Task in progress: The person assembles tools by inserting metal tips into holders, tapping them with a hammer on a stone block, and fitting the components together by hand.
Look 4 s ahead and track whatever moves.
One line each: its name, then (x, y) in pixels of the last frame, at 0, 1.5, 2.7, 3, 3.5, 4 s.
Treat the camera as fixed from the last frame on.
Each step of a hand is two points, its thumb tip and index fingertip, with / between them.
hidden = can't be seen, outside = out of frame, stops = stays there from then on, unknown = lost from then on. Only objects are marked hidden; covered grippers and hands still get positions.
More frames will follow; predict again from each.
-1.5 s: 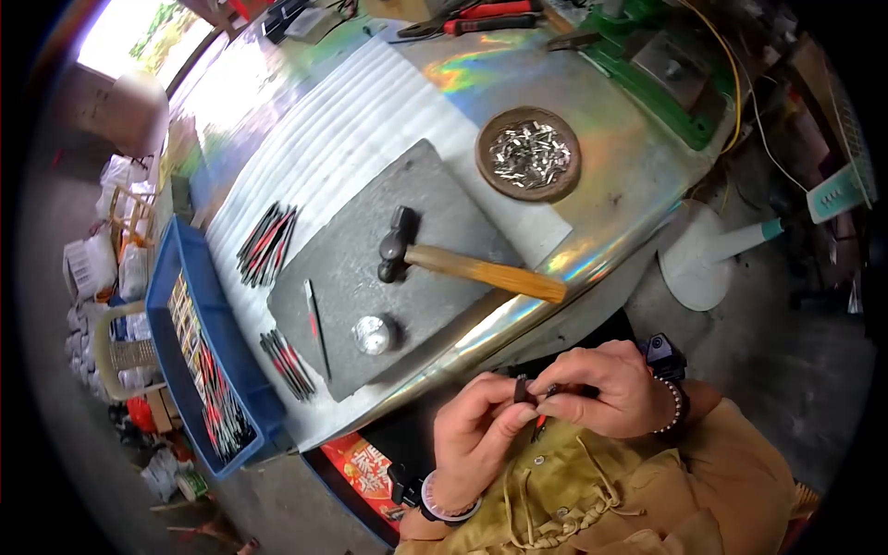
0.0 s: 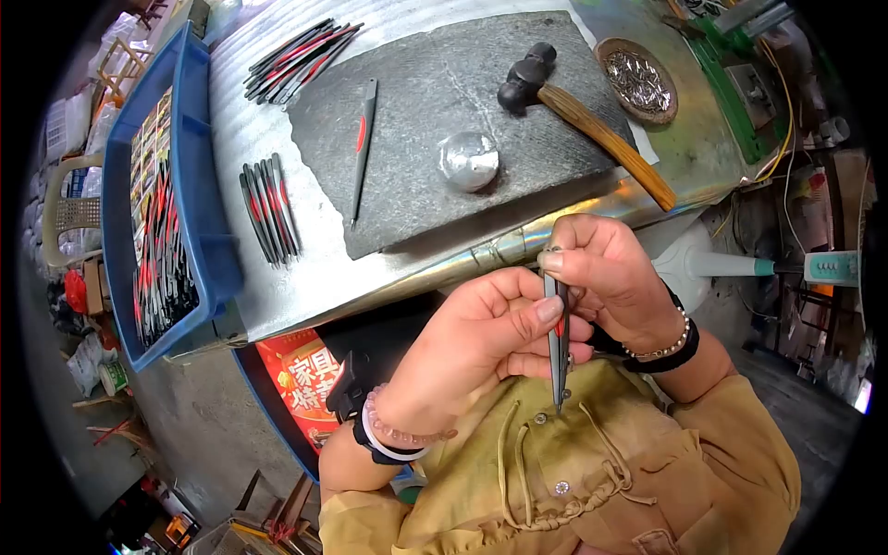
black and red tweezers: (558, 337) (539, 353) hidden hidden hidden hidden
black and red tweezers: (565, 330) (553, 338) (527, 375) (516, 369) (526, 289) (479, 303)
black and red tweezers: (364, 146) (364, 146) (364, 146) (341, 197) (298, 342) hidden
left hand: (548, 297)/(565, 304) (546, 315)/(563, 312) (308, 196)/(286, 182) (364, 125)/(345, 116) (323, 371)/(292, 349) (380, 385)/(374, 371)
right hand: (555, 256)/(570, 273) (562, 264)/(576, 280) (537, 317)/(550, 318) (509, 319)/(527, 330) (519, 250)/(497, 214) (446, 273)/(451, 238)

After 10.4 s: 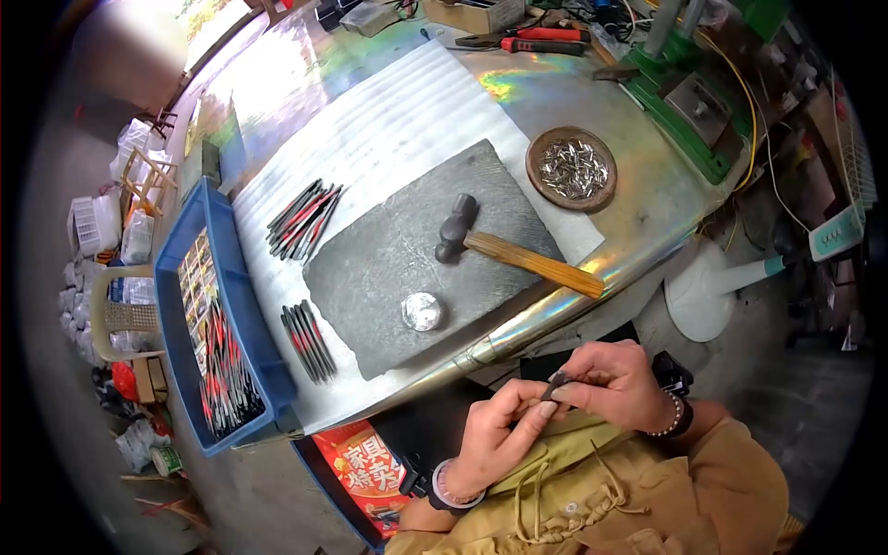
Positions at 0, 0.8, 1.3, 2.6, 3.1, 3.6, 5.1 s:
black and red tweezers: (556, 384) (546, 380) (514, 382) hidden hidden hidden (524, 429)
black and red tweezers: (549, 393) (535, 392) (506, 396) (353, 341) (364, 347) (370, 352) (520, 438)
left hand: (550, 405)/(552, 394) (536, 406)/(534, 397) (516, 411)/(515, 395) (364, 348)/(358, 326) (370, 351)/(372, 330) (359, 347)/(371, 332) (511, 412)/(535, 415)
right hand: (560, 394)/(559, 380) (538, 387)/(545, 378) (503, 390)/(519, 387) (522, 282)/(498, 237) (527, 277)/(506, 238) (523, 278)/(500, 240) (517, 387)/(528, 395)

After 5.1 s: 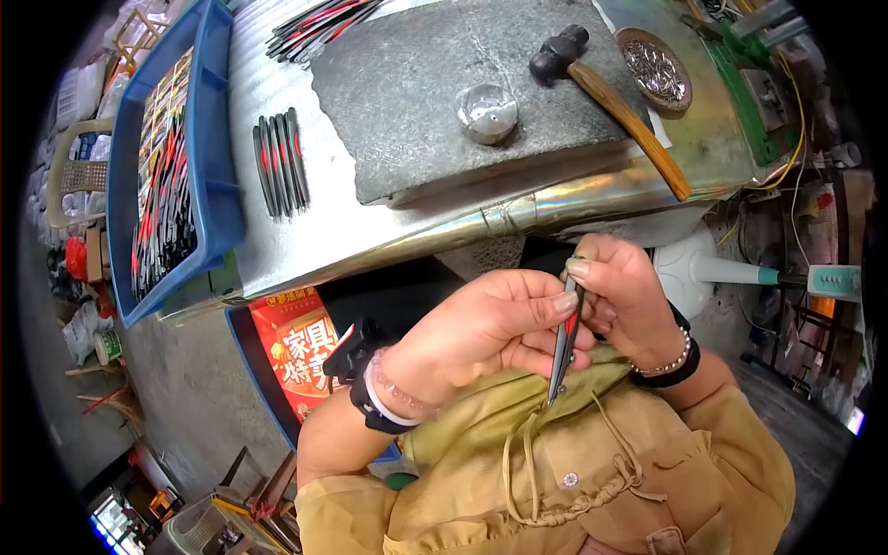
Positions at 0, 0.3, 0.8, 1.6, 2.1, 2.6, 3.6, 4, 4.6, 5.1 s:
black and red tweezers: (572, 326) (579, 338) (578, 326) (556, 327) (544, 342) (711, 16) outside outside stops
black and red tweezers: (563, 337) (568, 345) (565, 336) (539, 338) (533, 345) (294, 260) (212, 202) hidden hidden hidden
bunch of black and red tweezers: (280, 164) (280, 164) (280, 164) (280, 164) (280, 164) (280, 164) (280, 164) (280, 164) (283, 127) (265, 146)
left hand: (563, 296)/(585, 310) (584, 315)/(595, 328) (580, 296)/(589, 319) (552, 300)/(565, 323) (553, 321)/(554, 341) (287, 244)/(311, 236) (243, 223)/(238, 212) (250, 164)/(244, 162) (282, 148)/(250, 117) (256, 139)/(242, 125)
right hand: (577, 262)/(584, 280) (606, 276)/(609, 289) (602, 264)/(609, 287) (576, 273)/(584, 292) (570, 287)/(574, 299) outside outside (707, 129)/(700, 112) (672, 255)/(666, 223) (622, 351)/(606, 325)

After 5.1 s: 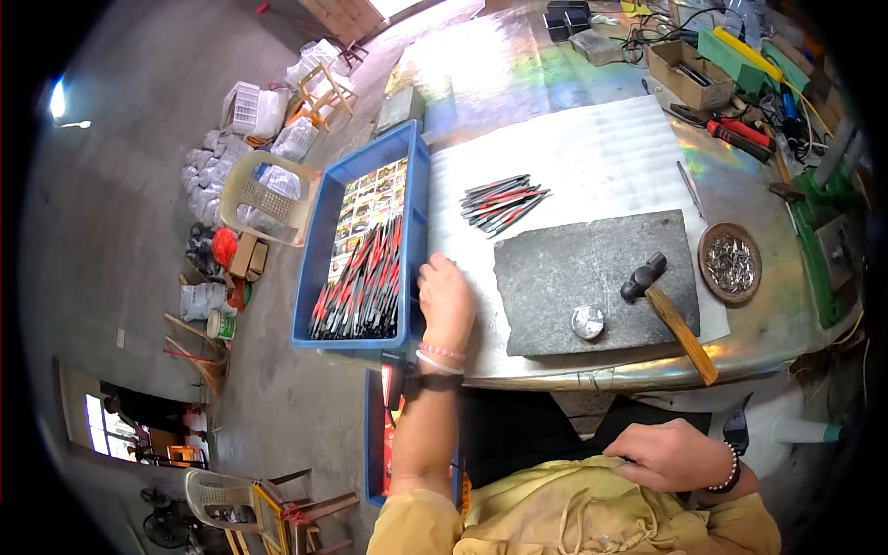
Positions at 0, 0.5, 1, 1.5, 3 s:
bunch of black and red tweezers: (455, 292) (440, 309) (406, 340) (499, 291) (549, 418)
left hand: (447, 280)/(439, 266) (451, 308)/(432, 279) (426, 322)/(416, 309) (526, 289)/(525, 278) (566, 432)/(588, 403)
right hand: (622, 474)/(617, 456) (598, 481)/(595, 463) (565, 472)/(570, 459) (567, 478)/(572, 463) (538, 461)/(539, 463)

